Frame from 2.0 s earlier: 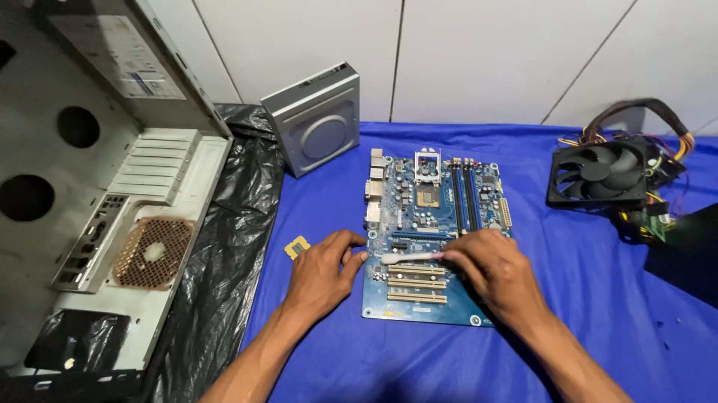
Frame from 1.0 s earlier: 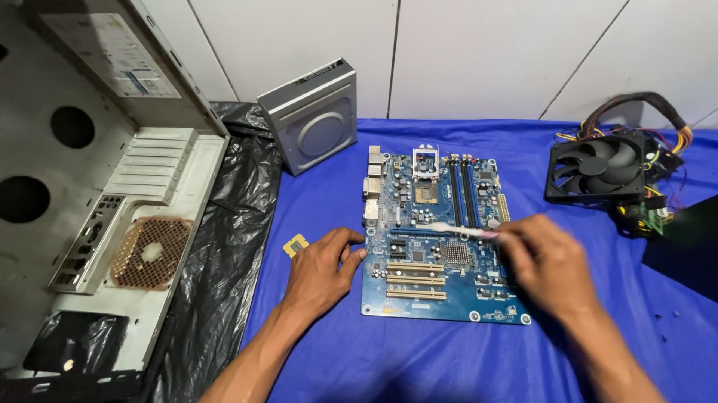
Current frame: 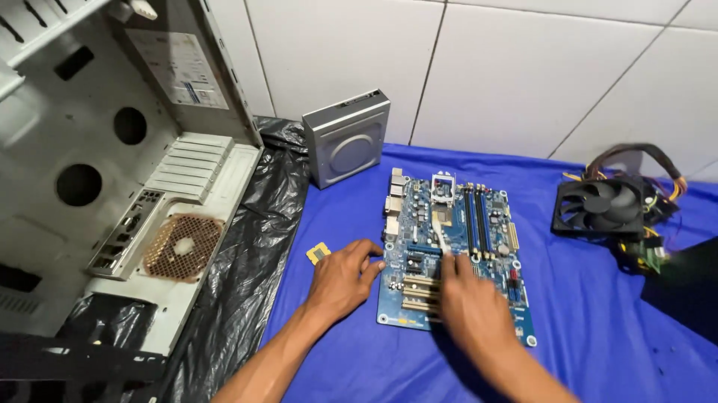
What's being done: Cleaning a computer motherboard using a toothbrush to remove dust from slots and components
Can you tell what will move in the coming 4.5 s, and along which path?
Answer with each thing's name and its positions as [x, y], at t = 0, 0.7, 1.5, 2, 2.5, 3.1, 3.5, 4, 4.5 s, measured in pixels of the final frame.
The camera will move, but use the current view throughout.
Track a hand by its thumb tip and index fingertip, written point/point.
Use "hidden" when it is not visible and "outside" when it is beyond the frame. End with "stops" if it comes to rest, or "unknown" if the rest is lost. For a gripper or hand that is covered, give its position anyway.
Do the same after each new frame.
white and pink toothbrush: [443, 245] [453, 233] [454, 230] [470, 245] [507, 251] [517, 249] [521, 235] [513, 239] [500, 270]
right hand: [458, 281]/[452, 249] [465, 264]/[461, 249] [465, 260]/[460, 251] [502, 273]/[484, 253] [528, 255]/[537, 254] [533, 251]/[545, 253] [541, 241]/[549, 240] [545, 249]/[532, 240] [513, 260]/[527, 269]

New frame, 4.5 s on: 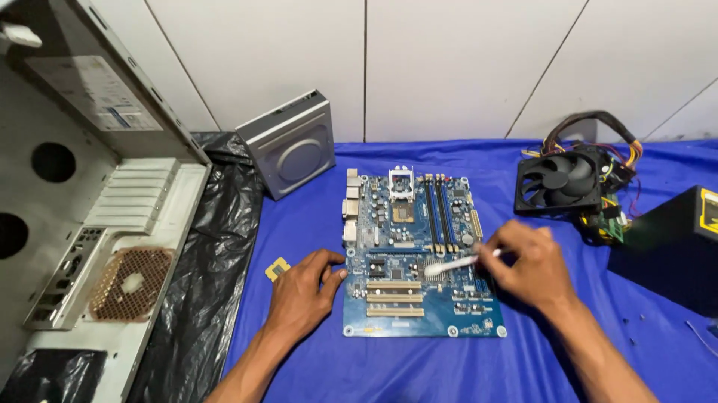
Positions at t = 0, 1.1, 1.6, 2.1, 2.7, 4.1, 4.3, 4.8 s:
white and pink toothbrush: [464, 261] [463, 273] [461, 263] [466, 273] [477, 252] [429, 272] [429, 278] [441, 273]
right hand: [476, 249]/[490, 257] [484, 243]/[495, 253] [485, 237]/[505, 261] [486, 247]/[501, 260] [500, 225]/[518, 249] [449, 252]/[467, 267] [449, 253]/[471, 274] [462, 247]/[481, 266]

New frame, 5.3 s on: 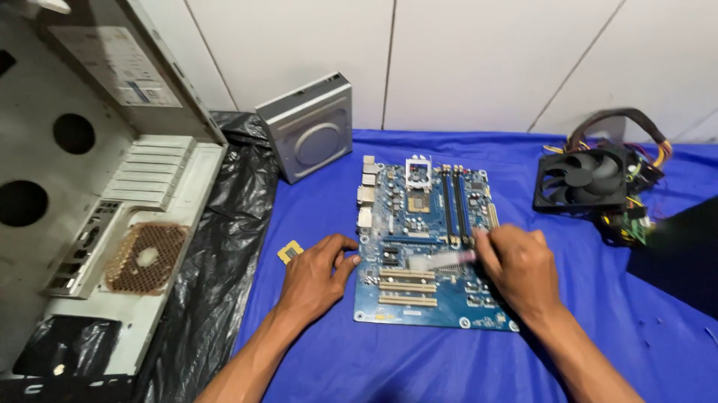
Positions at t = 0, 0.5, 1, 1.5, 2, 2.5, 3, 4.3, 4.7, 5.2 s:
white and pink toothbrush: [449, 259] [453, 266] [427, 280] [420, 283] [417, 287] [485, 253] [490, 247] [486, 247] [471, 265] [479, 260]
right hand: [477, 234]/[495, 257] [479, 238]/[495, 256] [441, 260]/[472, 273] [438, 258]/[461, 269] [435, 261]/[456, 270] [505, 232]/[527, 246] [508, 221]/[527, 235] [512, 228]/[527, 243] [491, 246]/[504, 254] [497, 246]/[517, 260]

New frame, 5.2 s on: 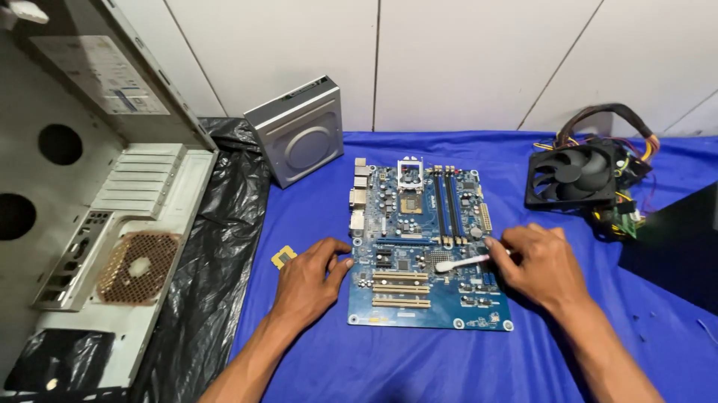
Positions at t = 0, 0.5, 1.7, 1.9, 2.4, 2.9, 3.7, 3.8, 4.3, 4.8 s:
white and pink toothbrush: [472, 260] [471, 263] [514, 277] [510, 278] [499, 272] [515, 280] [513, 248] [517, 246] [520, 240] [502, 242]
right hand: [489, 245]/[509, 259] [495, 239]/[508, 255] [536, 244]/[555, 260] [531, 241]/[549, 258] [522, 242]/[541, 256] [531, 243]/[550, 259] [544, 220]/[558, 241] [548, 216]/[563, 239] [547, 213]/[564, 233] [528, 224]/[549, 245]

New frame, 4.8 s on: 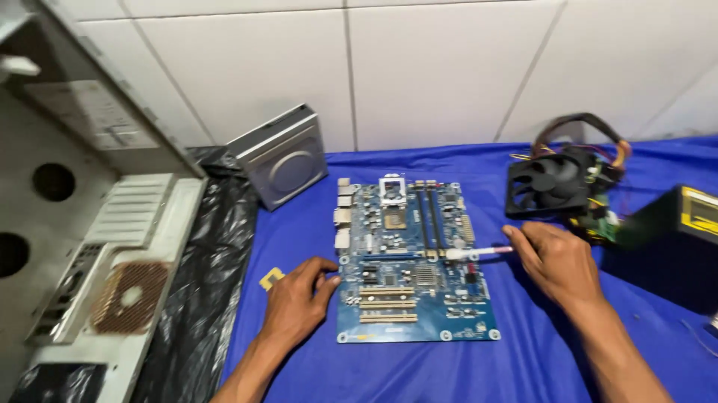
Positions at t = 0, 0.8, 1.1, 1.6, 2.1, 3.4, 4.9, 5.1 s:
white and pink toothbrush: [486, 251] [466, 219] [469, 234] [456, 244] [598, 193] [463, 207] [498, 277] [497, 285]
blue motherboard: [409, 257] [409, 257] [409, 257] [411, 252] [424, 234] [412, 266] stops
left hand: [335, 279]/[335, 270] [335, 276]/[334, 268] [336, 274]/[336, 262] [365, 206]/[337, 199] [325, 199]/[318, 205] [345, 327]/[303, 362] [325, 259]/[323, 251] [325, 259]/[323, 253]
right hand: [510, 232]/[531, 252] [491, 233]/[489, 221] [474, 253]/[497, 257] [469, 265]/[487, 269] [565, 208]/[520, 193] [482, 233]/[468, 200] [520, 248]/[536, 261] [520, 247]/[539, 266]

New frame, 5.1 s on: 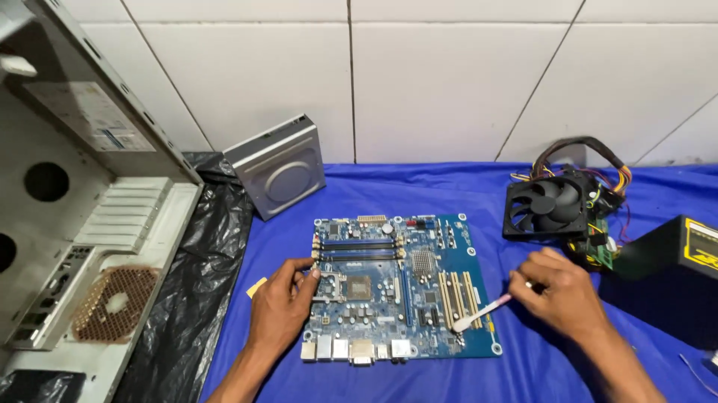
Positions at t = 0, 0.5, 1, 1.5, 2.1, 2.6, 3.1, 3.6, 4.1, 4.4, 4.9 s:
white and pink toothbrush: [489, 308] [479, 300] [486, 320] [447, 330] [447, 275] [452, 265] [451, 265] [437, 265] [455, 268] [451, 270] [442, 271]
right hand: [513, 270]/[532, 291] [500, 269]/[512, 281] [503, 280]/[524, 298] [470, 294]/[494, 313] [474, 264]/[494, 279] [483, 257]/[501, 264] [482, 257]/[496, 272] [464, 269]/[471, 270] [490, 262]/[502, 268] [483, 256]/[496, 264] [476, 259]/[486, 270]

